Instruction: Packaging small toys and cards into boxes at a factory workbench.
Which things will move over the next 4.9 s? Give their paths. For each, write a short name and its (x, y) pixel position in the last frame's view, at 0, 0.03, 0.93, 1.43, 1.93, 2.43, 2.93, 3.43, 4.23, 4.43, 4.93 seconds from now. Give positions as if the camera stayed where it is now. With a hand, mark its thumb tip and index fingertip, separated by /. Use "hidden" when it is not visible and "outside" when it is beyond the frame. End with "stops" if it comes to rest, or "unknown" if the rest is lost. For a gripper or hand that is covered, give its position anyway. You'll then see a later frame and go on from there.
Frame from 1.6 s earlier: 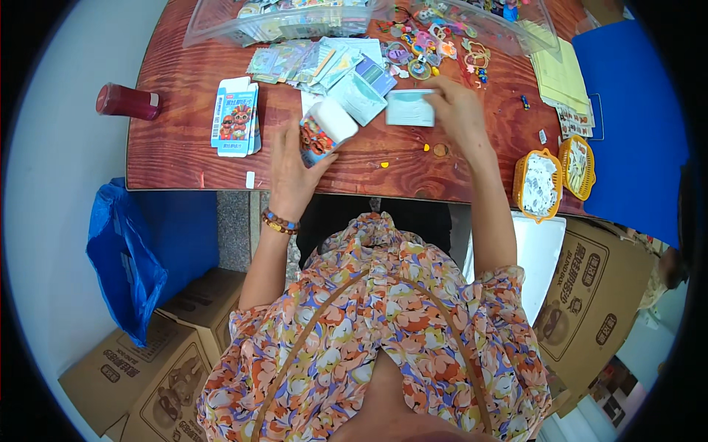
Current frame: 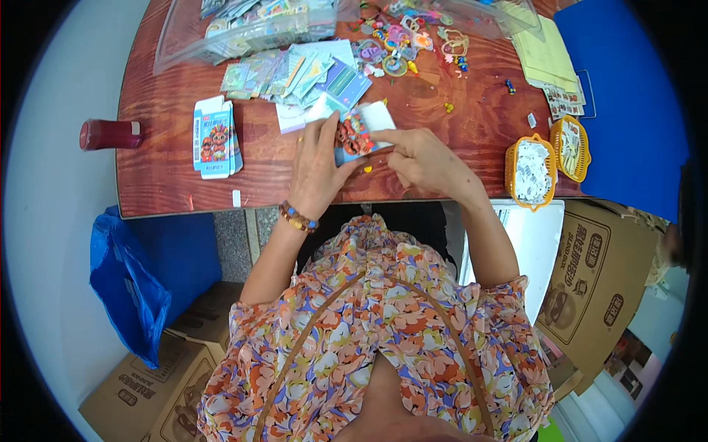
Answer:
blue cartoon-printed packaging box: (361, 134) (359, 135) (363, 133) (370, 135) (376, 130) (378, 134) (378, 136) (383, 131) (414, 157) (426, 162) (436, 165)
purple and pink toy bracelet: hidden hidden (415, 63) (441, 87) (394, 122) hidden hidden hidden hidden hidden hidden
left hand: (359, 159)/(339, 111) (358, 161)/(337, 113) (369, 161)/(339, 114) (371, 162)/(346, 118) (376, 157)/(352, 111) (379, 161)/(348, 115) (386, 165)/(358, 114) (394, 162)/(360, 114) (409, 180)/(399, 131) (420, 187)/(414, 135) (428, 189)/(426, 136)
right hand: (391, 158)/(368, 140) (394, 153)/(371, 135) (433, 73)/(431, 70) (447, 71)/(436, 70) (408, 99)/(396, 97) (420, 90)/(424, 81) (404, 129)/(395, 114) (409, 151)/(412, 133) (530, 171)/(533, 168) (528, 165)/(531, 165) (517, 169)/(518, 170)

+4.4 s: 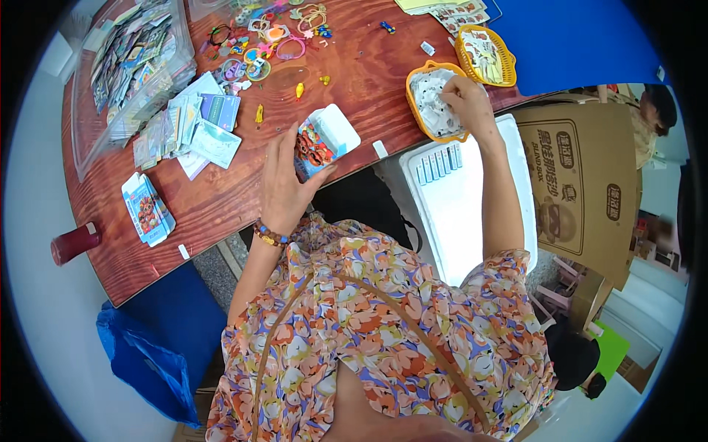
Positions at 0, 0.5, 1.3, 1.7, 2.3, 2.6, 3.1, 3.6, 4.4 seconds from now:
blue cartoon-printed packaging box: (322, 143) (332, 140) (333, 142) (349, 133) (322, 136) (313, 139) (313, 138) (305, 137) (318, 129)
small white packet: hidden hidden (446, 88) (368, 112) hidden hidden hidden hidden hidden
small white-bordered picture sticker: hidden hidden hidden hidden hidden hidden (490, 59) (436, 46) (388, 73)
left hand: (329, 168)/(296, 124) (338, 167)/(308, 119) (339, 167)/(310, 120) (348, 161)/(324, 116) (331, 163)/(301, 122) (324, 163)/(289, 123) (325, 163)/(290, 123) (317, 163)/(281, 127) (325, 154)/(287, 119)
right hand: (446, 95)/(450, 93) (434, 104)/(437, 104) (453, 89)/(453, 88) (376, 114)/(375, 109) (483, 54)/(484, 53) (469, 55)/(478, 57) (488, 52)/(487, 56) (446, 44)/(449, 41) (399, 66)/(401, 56)

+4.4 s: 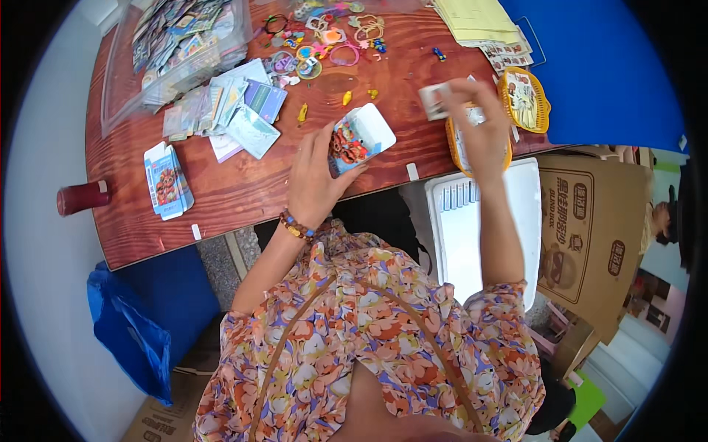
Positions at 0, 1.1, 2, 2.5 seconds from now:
blue cartoon-printed packaging box: (357, 140) (335, 150) (331, 170) (336, 178)
left hand: (359, 166)/(330, 124) (320, 158)/(306, 125) (325, 175)/(315, 148) (328, 177)/(307, 143)
right hand: (448, 96)/(451, 86) (360, 147)/(349, 132) (350, 144)/(344, 141) (355, 152)/(341, 144)

